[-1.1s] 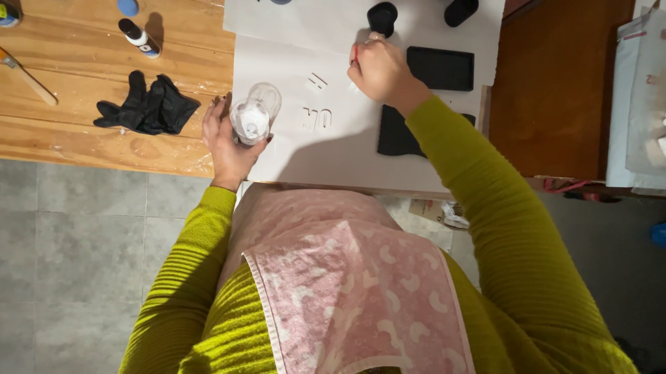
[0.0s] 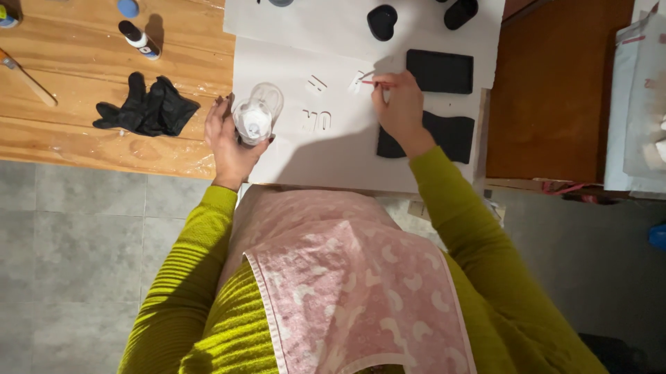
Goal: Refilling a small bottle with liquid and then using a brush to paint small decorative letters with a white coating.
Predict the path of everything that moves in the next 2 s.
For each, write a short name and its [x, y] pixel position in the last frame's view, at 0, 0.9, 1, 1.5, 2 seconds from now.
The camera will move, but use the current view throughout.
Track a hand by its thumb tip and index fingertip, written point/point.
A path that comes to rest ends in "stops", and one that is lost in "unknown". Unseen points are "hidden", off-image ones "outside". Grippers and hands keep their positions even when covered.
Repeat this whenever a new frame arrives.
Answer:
small red paintbrush: [371, 82] [361, 68] [369, 71] [379, 76] [376, 97]
right hand: [378, 86]/[376, 83] [365, 77]/[363, 78] [373, 72]/[370, 72] [385, 81]/[384, 77] [381, 98]/[383, 94]

